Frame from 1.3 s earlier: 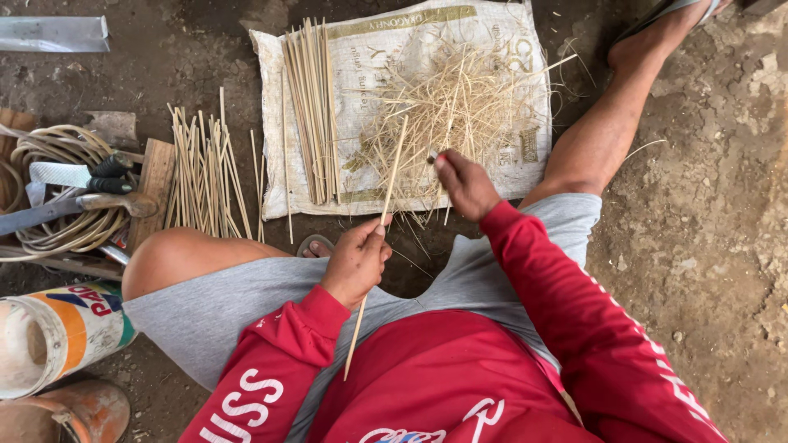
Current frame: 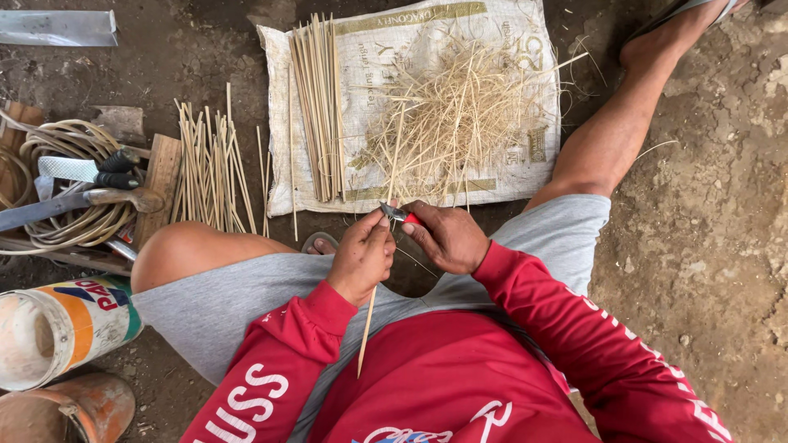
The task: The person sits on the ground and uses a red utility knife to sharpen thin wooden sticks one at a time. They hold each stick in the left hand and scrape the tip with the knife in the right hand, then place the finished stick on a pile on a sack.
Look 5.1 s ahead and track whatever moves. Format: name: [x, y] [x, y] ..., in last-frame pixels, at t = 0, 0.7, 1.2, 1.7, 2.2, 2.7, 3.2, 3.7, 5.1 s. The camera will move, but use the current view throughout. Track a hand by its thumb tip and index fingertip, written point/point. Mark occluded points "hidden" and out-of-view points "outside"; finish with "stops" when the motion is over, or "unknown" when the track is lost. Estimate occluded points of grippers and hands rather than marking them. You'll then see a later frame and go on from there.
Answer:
red utility knife: [404, 217] [463, 135] [437, 170] [418, 213] [448, 135] [415, 190] [433, 151] [460, 128] [439, 217]
thin wooden stick: [382, 239] [386, 241] [387, 246] [390, 232] [392, 235] [384, 221] [386, 234] [388, 231] [162, 188]
left hand: [388, 224]/[399, 205] [391, 229]/[405, 212] [395, 224]/[413, 223] [394, 223]/[408, 216] [395, 232]/[411, 227] [385, 222]/[387, 195] [388, 230]/[401, 203] [388, 234]/[405, 207] [179, 177]/[169, 164]
right hand: [405, 226]/[408, 215] [454, 123]/[443, 130] [409, 174]/[421, 189] [411, 218]/[419, 213] [440, 136]/[439, 149] [411, 198]/[415, 193] [425, 152]/[424, 161] [450, 119]/[449, 115] [440, 187]/[441, 166]

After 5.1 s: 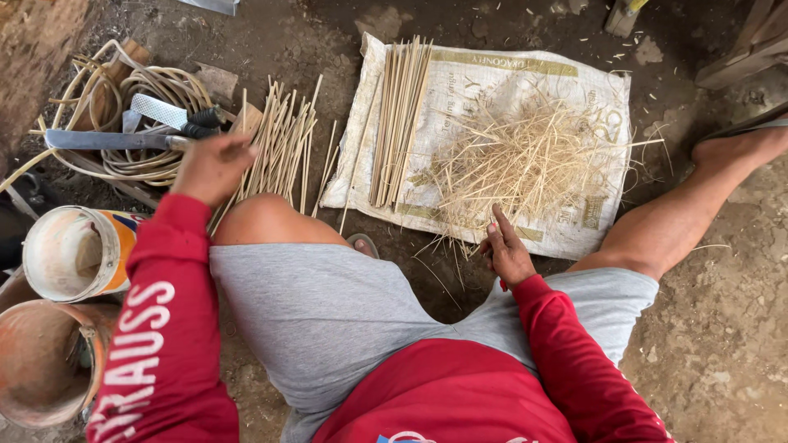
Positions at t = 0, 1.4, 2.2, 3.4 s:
red utility knife: [497, 256] [517, 246] [508, 247] [508, 247]
left hand: [260, 148]/[252, 134] [424, 149]/[402, 154] [428, 155]/[428, 122] [434, 155]/[434, 125]
right hand: [489, 225]/[493, 206] [512, 226]/[536, 219] [712, 103]/outside [698, 129]/outside

